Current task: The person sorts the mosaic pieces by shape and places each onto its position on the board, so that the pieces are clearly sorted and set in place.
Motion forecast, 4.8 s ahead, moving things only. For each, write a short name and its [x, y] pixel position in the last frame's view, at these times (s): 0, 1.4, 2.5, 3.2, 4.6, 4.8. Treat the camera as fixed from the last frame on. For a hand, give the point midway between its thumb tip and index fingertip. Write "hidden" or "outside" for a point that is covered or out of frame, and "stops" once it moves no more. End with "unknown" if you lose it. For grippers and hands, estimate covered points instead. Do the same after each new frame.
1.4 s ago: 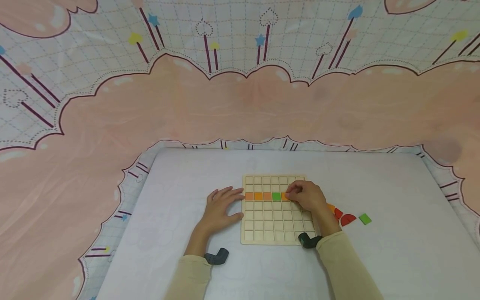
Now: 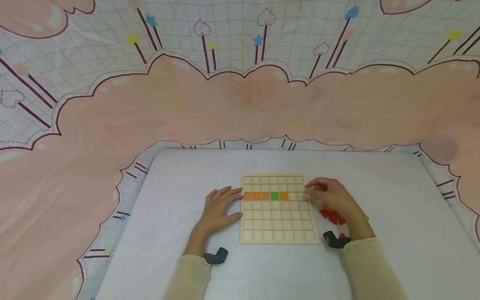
orange square tile: [328, 208] [328, 206] [329, 206] [316, 197] [293, 196] [293, 196]
right hand: [301, 190] [320, 206] [323, 208] [309, 196] [289, 193] [289, 193]

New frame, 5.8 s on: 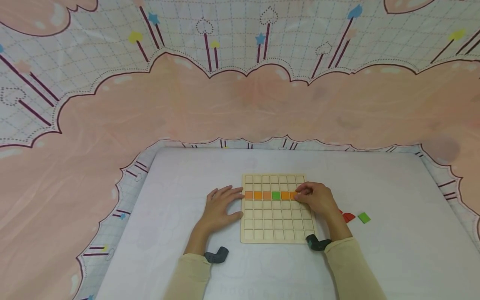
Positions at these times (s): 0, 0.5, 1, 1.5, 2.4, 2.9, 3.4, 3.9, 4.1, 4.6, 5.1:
green square tile: [365, 217] [365, 217] [365, 217] [365, 217] [365, 217] [365, 218] [363, 217] [362, 216] [362, 215] [357, 210] [334, 198]
right hand: [291, 194] [292, 194] [299, 194] [324, 197] [353, 213] [357, 217] [357, 217] [355, 217] [355, 217] [350, 209] [328, 197]

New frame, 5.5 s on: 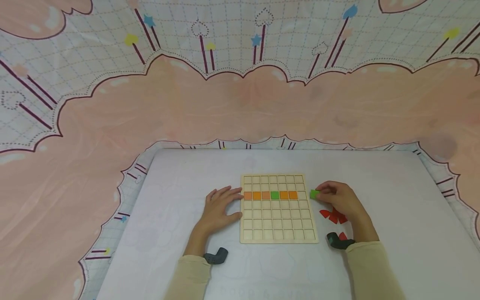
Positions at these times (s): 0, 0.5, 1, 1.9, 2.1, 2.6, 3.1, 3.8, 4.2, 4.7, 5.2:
green square tile: [314, 194] [304, 193] stops
red quarter-circle tile: [343, 236] [343, 236] [343, 236] [343, 236] [343, 236] [343, 236] [343, 236] [343, 236] [343, 238] [338, 217] [336, 213]
right hand: [311, 192] [301, 190] [300, 191] [300, 193] [300, 193] [300, 193] [303, 193] [326, 214] [333, 229] [332, 216] [328, 216]

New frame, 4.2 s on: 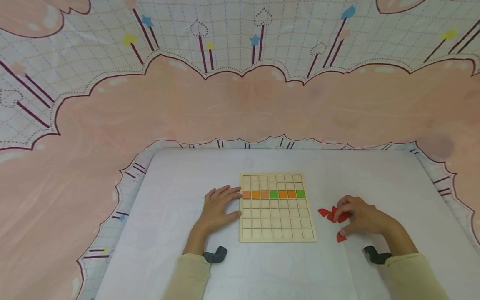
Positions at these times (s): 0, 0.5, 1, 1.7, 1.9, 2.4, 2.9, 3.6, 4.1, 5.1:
red quarter-circle tile: [341, 237] [336, 216] [334, 213] [331, 209] [327, 205] [302, 199] [280, 198] [254, 199] [249, 200] [247, 204]
right hand: [332, 228] [330, 215] [326, 215] [325, 212] [321, 208] [296, 200] [276, 195] [251, 197] [246, 197] [244, 202]

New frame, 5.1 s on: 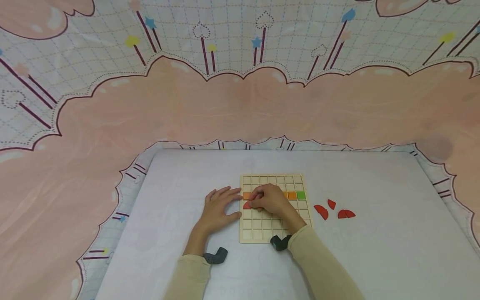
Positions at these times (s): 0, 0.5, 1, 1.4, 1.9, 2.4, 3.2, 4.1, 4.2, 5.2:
red quarter-circle tile: [319, 208] [319, 208] [319, 208] [319, 208] [319, 208] [319, 208] [318, 208] [323, 206] [322, 204] [283, 199]
right hand: [244, 203] [245, 203] [245, 204] [246, 204] [258, 205] [288, 200] [313, 207] [315, 208] [314, 207] [275, 200]

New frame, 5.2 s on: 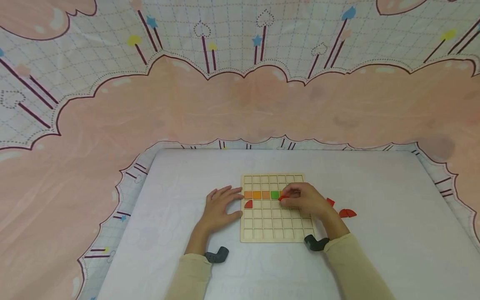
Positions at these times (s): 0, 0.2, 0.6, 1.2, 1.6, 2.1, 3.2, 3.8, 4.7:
red quarter-circle tile: [283, 198] [276, 199] [265, 201] [259, 204] stops
right hand: [276, 200] [269, 199] [260, 199] [256, 201] [255, 203] [254, 203] [255, 205] [260, 205] [313, 201]

